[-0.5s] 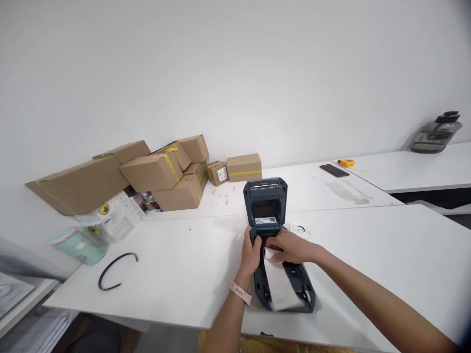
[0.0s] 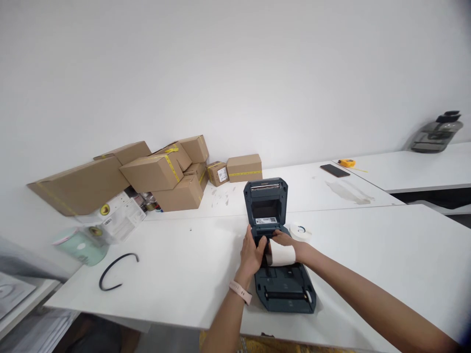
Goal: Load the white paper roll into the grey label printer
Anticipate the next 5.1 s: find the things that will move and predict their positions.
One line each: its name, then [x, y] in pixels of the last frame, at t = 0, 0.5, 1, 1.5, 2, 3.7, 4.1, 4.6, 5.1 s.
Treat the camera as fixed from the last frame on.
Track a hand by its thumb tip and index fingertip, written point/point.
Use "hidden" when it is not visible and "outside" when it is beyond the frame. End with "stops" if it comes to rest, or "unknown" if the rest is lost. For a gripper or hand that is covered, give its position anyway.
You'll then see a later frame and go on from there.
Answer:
grey label printer: [274, 247] [274, 247] [276, 248] [280, 254] [281, 264] stops
left hand: [264, 237]/[250, 225] [258, 248]/[259, 236] [290, 312]/[301, 318] [281, 316]/[295, 321] [287, 322]/[295, 325] [297, 309]/[308, 340] [296, 334]/outside [250, 290]/[244, 273] [276, 302]/[253, 272]

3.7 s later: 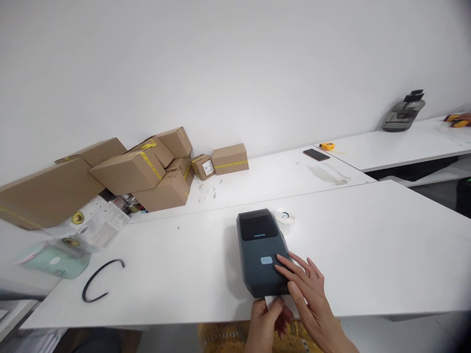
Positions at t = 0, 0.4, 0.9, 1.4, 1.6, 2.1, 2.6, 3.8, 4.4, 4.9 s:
grey label printer: [263, 253] [262, 253] [262, 250] [262, 252] [263, 249] [262, 246] [258, 238] stops
small white paper roll: [260, 249] [260, 249] [260, 249] [260, 249] [260, 249] [260, 249] [260, 249] [263, 246] [305, 244] [301, 246]
left hand: [280, 293]/[291, 319] [281, 316]/[286, 339] [235, 283]/[231, 266] [261, 290]/[240, 264] [248, 284]/[236, 261] [244, 249]/[243, 240] [250, 234]/[237, 221] [244, 234]/[237, 221] [245, 233]/[237, 221] [242, 234]/[232, 220]
right hand: [290, 283]/[275, 268] [274, 281]/[265, 266] [267, 280]/[261, 262] [275, 283]/[267, 261] [289, 276]/[288, 247] [268, 200]/[258, 192] [253, 164]/[251, 163] [266, 245]/[258, 236] [303, 245]/[303, 240] [288, 228]/[281, 209]

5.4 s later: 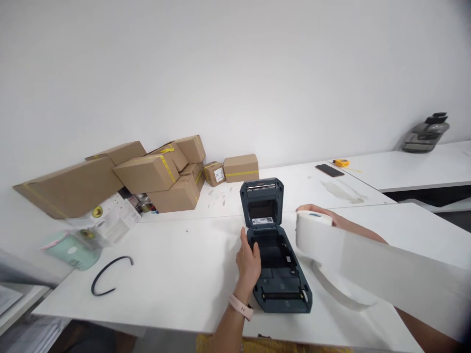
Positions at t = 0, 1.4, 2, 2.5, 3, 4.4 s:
grey label printer: [272, 250] [271, 247] [272, 248] [271, 245] [276, 259] [277, 267]
left hand: [254, 243]/[243, 229] [253, 244]/[252, 233] [262, 252]/[252, 237] unknown

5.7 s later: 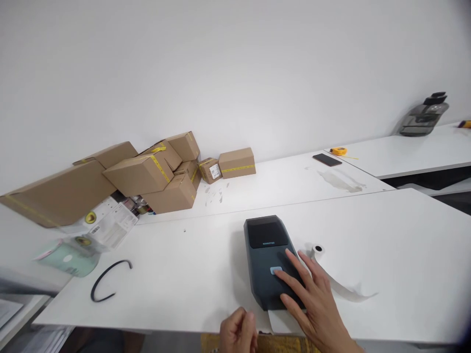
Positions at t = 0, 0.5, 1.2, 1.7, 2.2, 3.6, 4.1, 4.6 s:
grey label printer: [272, 263] [273, 261] [275, 263] [275, 263] [274, 262] [273, 251] [268, 240] [266, 242]
left hand: [246, 303]/[250, 336] [269, 297]/[248, 272] [260, 294]/[243, 272] [262, 301]/[248, 277] [261, 297]/[247, 278] [232, 259]/[235, 238] [249, 268]/[245, 252] [247, 267]/[242, 253]
right hand: [284, 292]/[275, 274] [281, 286]/[274, 274] [306, 287]/[299, 259] [309, 293]/[304, 267] [309, 291]/[303, 269] [298, 239]/[290, 215] [273, 170]/[265, 178] [268, 253]/[254, 237]

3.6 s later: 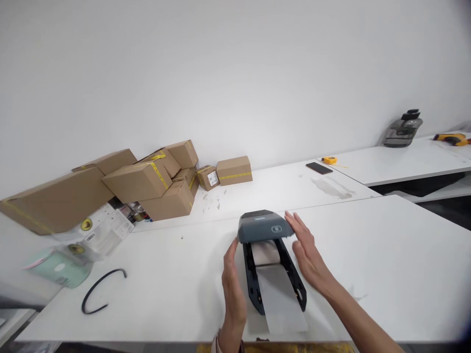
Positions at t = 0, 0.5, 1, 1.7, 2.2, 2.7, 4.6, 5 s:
grey label printer: [269, 253] [264, 243] [263, 246] [262, 250] stops
large white paper roll: [266, 254] [266, 254] [263, 253] [282, 225] [293, 230] [291, 235] stops
small white paper roll: [311, 255] [311, 255] [311, 255] [311, 255] [311, 255] [311, 255] [265, 253] [267, 254]
left hand: [230, 261]/[233, 242] [247, 271]/[243, 257] [244, 270]/[240, 258] [243, 272]/[237, 260] [244, 272]/[238, 260] [259, 247]/[241, 230] [255, 252]/[251, 238] [256, 254]/[251, 238]
right hand: [291, 241]/[284, 218] [268, 177]/[261, 184] [265, 257]/[251, 242] [289, 238]/[270, 211] [297, 238]/[286, 221] [319, 255]/[306, 241] [262, 257]/[265, 256] [263, 256]/[262, 257]

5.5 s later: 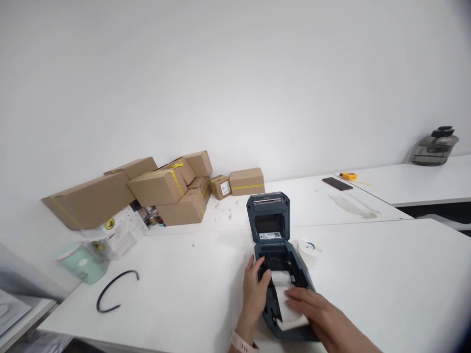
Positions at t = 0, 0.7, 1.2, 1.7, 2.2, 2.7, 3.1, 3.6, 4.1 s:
grey label printer: [280, 264] [279, 262] [279, 264] [280, 268] [285, 269] [288, 281] [287, 286] [287, 285] [285, 281]
left hand: [268, 271]/[264, 258] [300, 342]/[298, 315] [299, 348]/[299, 321] outside/[297, 326] [303, 350]/[299, 325] [298, 343]/[311, 347] [299, 352]/outside [280, 336]/[273, 310] [274, 303]/[257, 281]
right hand: [311, 317]/[282, 300] [303, 346]/[287, 318] [302, 324]/[292, 315] [285, 195]/[280, 187] [282, 202]/[279, 206] [309, 306]/[299, 278] [311, 325]/[301, 290] [311, 310]/[303, 300] [311, 306]/[304, 299]

